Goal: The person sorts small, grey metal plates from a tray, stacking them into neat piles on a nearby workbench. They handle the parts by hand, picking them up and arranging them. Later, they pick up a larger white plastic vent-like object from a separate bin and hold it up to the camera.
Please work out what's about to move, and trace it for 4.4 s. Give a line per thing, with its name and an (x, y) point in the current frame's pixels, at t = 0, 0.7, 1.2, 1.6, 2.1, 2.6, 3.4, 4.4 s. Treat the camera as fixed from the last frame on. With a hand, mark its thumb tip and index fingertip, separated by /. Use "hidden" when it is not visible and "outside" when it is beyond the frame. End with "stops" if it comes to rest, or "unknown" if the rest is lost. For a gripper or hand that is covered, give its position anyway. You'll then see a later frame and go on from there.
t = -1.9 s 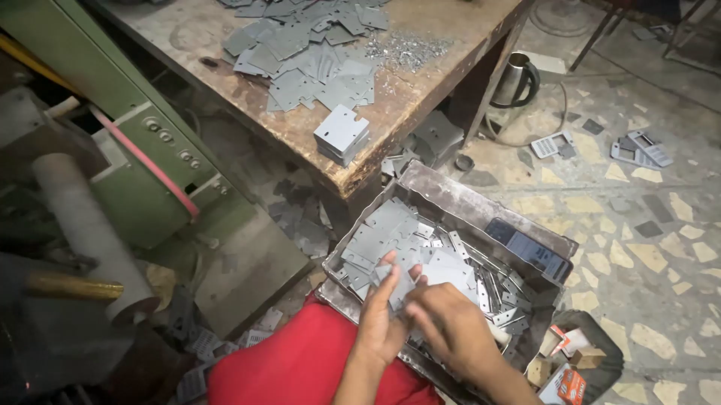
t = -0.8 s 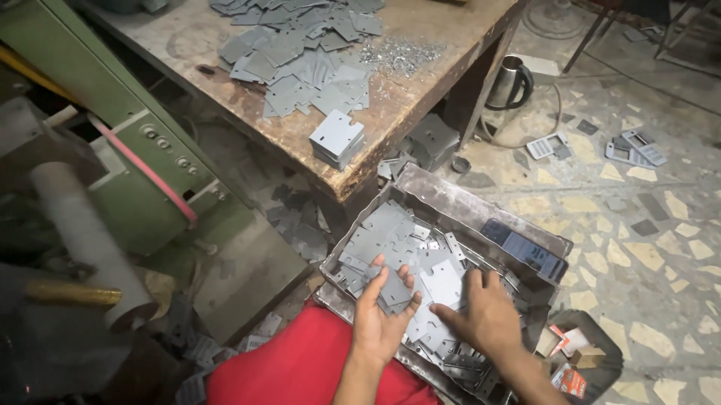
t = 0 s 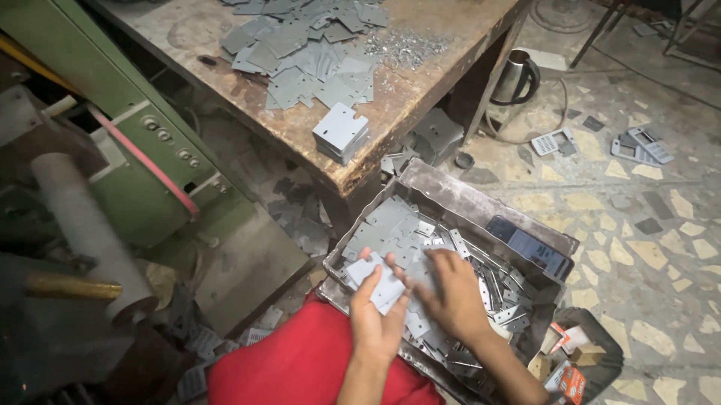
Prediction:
grey metal plate: hidden (448, 258) (392, 281) hidden hidden hidden hidden hidden
grey metal plate: hidden hidden hidden hidden (441, 271) (391, 282) hidden hidden
left hand: (376, 270)/(368, 249) (375, 274)/(371, 253) (361, 263)/(380, 250) (356, 263)/(375, 246) (355, 262)/(377, 253) (371, 267)/(378, 251) stops
right hand: (416, 284)/(427, 251) (466, 262)/(462, 261) (402, 299)/(404, 288) (397, 310)/(393, 282) (453, 262)/(463, 252) (414, 300)/(409, 290) (458, 257)/(456, 254) (431, 299)/(439, 294)

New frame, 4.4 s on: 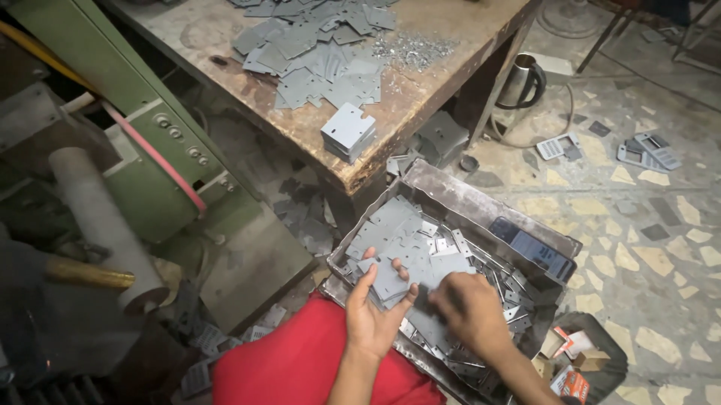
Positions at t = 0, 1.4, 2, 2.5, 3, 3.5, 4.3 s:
bunch of grey metal plates: (388, 282) (394, 287) (397, 285) (397, 286) stops
grey metal plate: hidden hidden hidden hidden (478, 266) (405, 284) hidden
left hand: (371, 268)/(372, 249) (375, 262)/(386, 253) (386, 264)/(387, 254) (384, 262)/(389, 252) (385, 264)/(389, 253) (395, 272)/(411, 264) (393, 265)/(392, 251)
right hand: (434, 299)/(442, 293) (427, 277)/(426, 269) (455, 255)/(461, 254) (438, 269)/(466, 245) (495, 262)/(500, 256) (435, 293)/(426, 288) (454, 266)/(455, 264)

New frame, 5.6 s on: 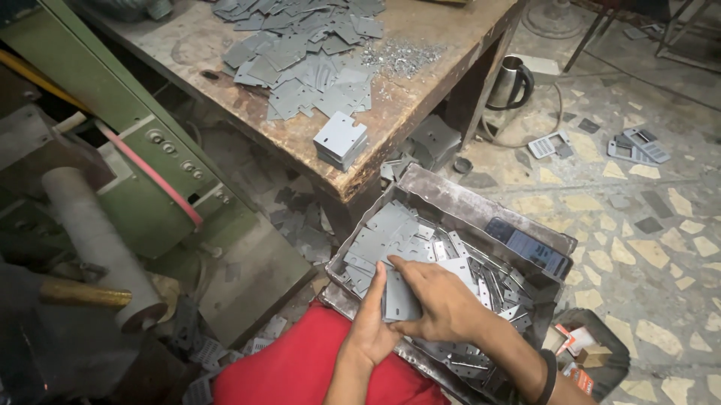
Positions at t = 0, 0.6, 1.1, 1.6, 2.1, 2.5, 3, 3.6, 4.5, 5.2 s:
grey metal plate: hidden hidden hidden hidden (457, 253) (397, 287) hidden hidden hidden hidden
left hand: (375, 265)/(412, 265) (381, 268)/(411, 265) (391, 269)/(410, 264) (373, 265)/(380, 258) (383, 267)/(389, 256) (403, 285)/(391, 258) (381, 263)/(393, 257) (391, 270)/(391, 254) (388, 267)/(394, 252) (387, 296)/(386, 257)
right hand: (397, 329)/(391, 254) (399, 328)/(396, 247) (402, 330)/(396, 244) (445, 323)/(461, 255) (475, 250)/(465, 256) (438, 282)/(447, 264) (450, 272)/(453, 262) (452, 292)/(473, 258) (411, 314)/(408, 305) (465, 299)/(478, 289)

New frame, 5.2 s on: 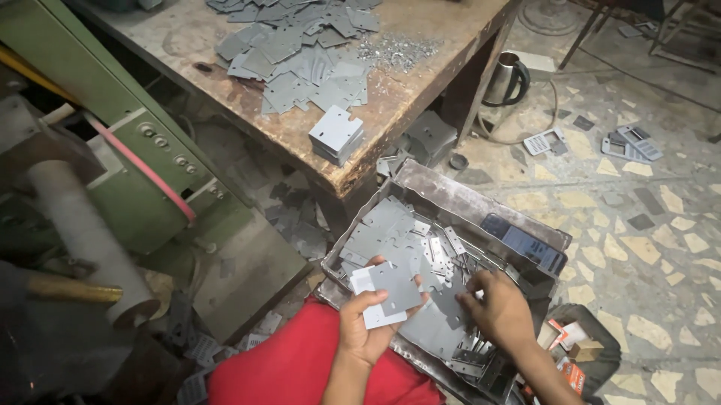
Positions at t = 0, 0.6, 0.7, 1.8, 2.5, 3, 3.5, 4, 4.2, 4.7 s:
bunch of grey metal plates: (386, 292) (386, 287) (385, 285) (392, 239) (319, 134) (319, 133) hidden hidden hidden hidden
grey metal plate: (453, 304) (398, 292) (394, 297) hidden hidden hidden hidden hidden hidden hidden
left hand: (381, 294)/(380, 254) (377, 269)/(389, 249) (386, 273)/(390, 250) (379, 211)/(405, 208) (288, 178)/(304, 178) (302, 147)/(297, 125) (354, 139)/(331, 99) (355, 134)/(328, 103) (352, 133)/(331, 108) (343, 151)/(337, 111)
right hand: (461, 296)/(473, 286) (413, 290)/(417, 283) (409, 295)/(415, 284) (383, 274)/(378, 183) (317, 149)/(335, 100) (315, 156)/(342, 100) (390, 140)/(404, 134) (444, 275)/(459, 261) (444, 300)/(456, 279) (446, 290)/(442, 298)

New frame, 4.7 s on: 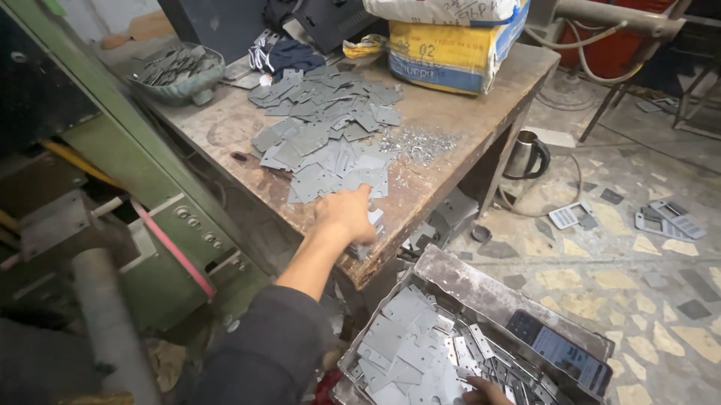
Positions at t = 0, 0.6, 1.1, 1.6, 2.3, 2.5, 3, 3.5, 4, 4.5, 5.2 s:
neat stack of grey metal plates: (367, 231) (358, 222) stops
small bunch of grey metal plates: hidden hidden hidden hidden hidden hidden hidden hidden outside (469, 381) (402, 368)
left hand: (366, 237)/(361, 196) (324, 212)/(350, 213) (319, 189)/(360, 182) (337, 167)/(347, 199) (358, 175)/(354, 197) (353, 181)/(353, 205) (326, 233)/(323, 227) (441, 369)/(443, 359) (417, 360)/(427, 353) (418, 358)/(426, 346) (410, 370)/(400, 334)
right hand: (471, 376)/(467, 383) (366, 180)/(376, 192) (347, 177)/(360, 201) (390, 185)/(382, 199) (379, 178)/(366, 207) (373, 170)/(350, 184) (420, 287)/(421, 282) outside/(483, 400) (496, 389)/(503, 387) (486, 358)/(491, 364) (470, 387)/(481, 369)

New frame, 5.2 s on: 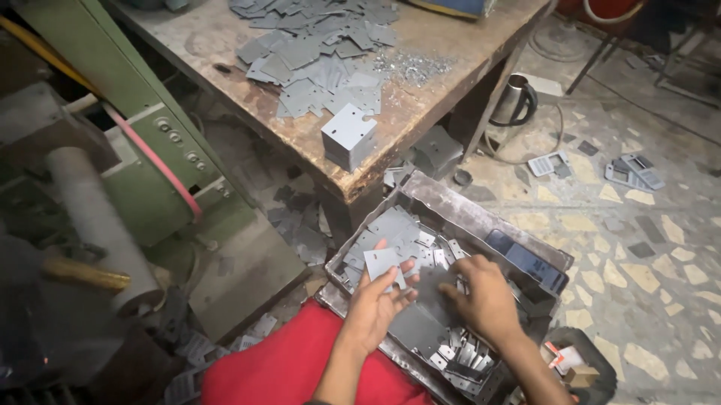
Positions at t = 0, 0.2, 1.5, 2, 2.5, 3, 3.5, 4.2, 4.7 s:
small bunch of grey metal plates: (384, 269) (388, 277) (389, 294) (390, 297) (391, 297) (391, 297) (391, 293) (398, 294) (393, 289)
grey metal plate: hidden hidden hidden (452, 271) (401, 295) hidden hidden hidden hidden
grey metal plate: hidden hidden hidden hidden hidden hidden hidden (442, 285) (417, 259)
left hand: (392, 269)/(384, 242) (376, 262)/(394, 251) (372, 259)/(393, 253) (377, 264)/(395, 257) (363, 259)/(400, 257) (369, 259)/(394, 255) (376, 263)/(392, 262) (393, 274)/(399, 258) (377, 264)/(389, 257)
right hand: (443, 288)/(455, 274) (458, 264)/(462, 261) (448, 295)/(471, 272) (474, 269)/(468, 271) (429, 296)/(418, 288) (444, 288)/(451, 265) (444, 311)/(451, 286) (455, 301)/(434, 258) (431, 258)/(439, 257)

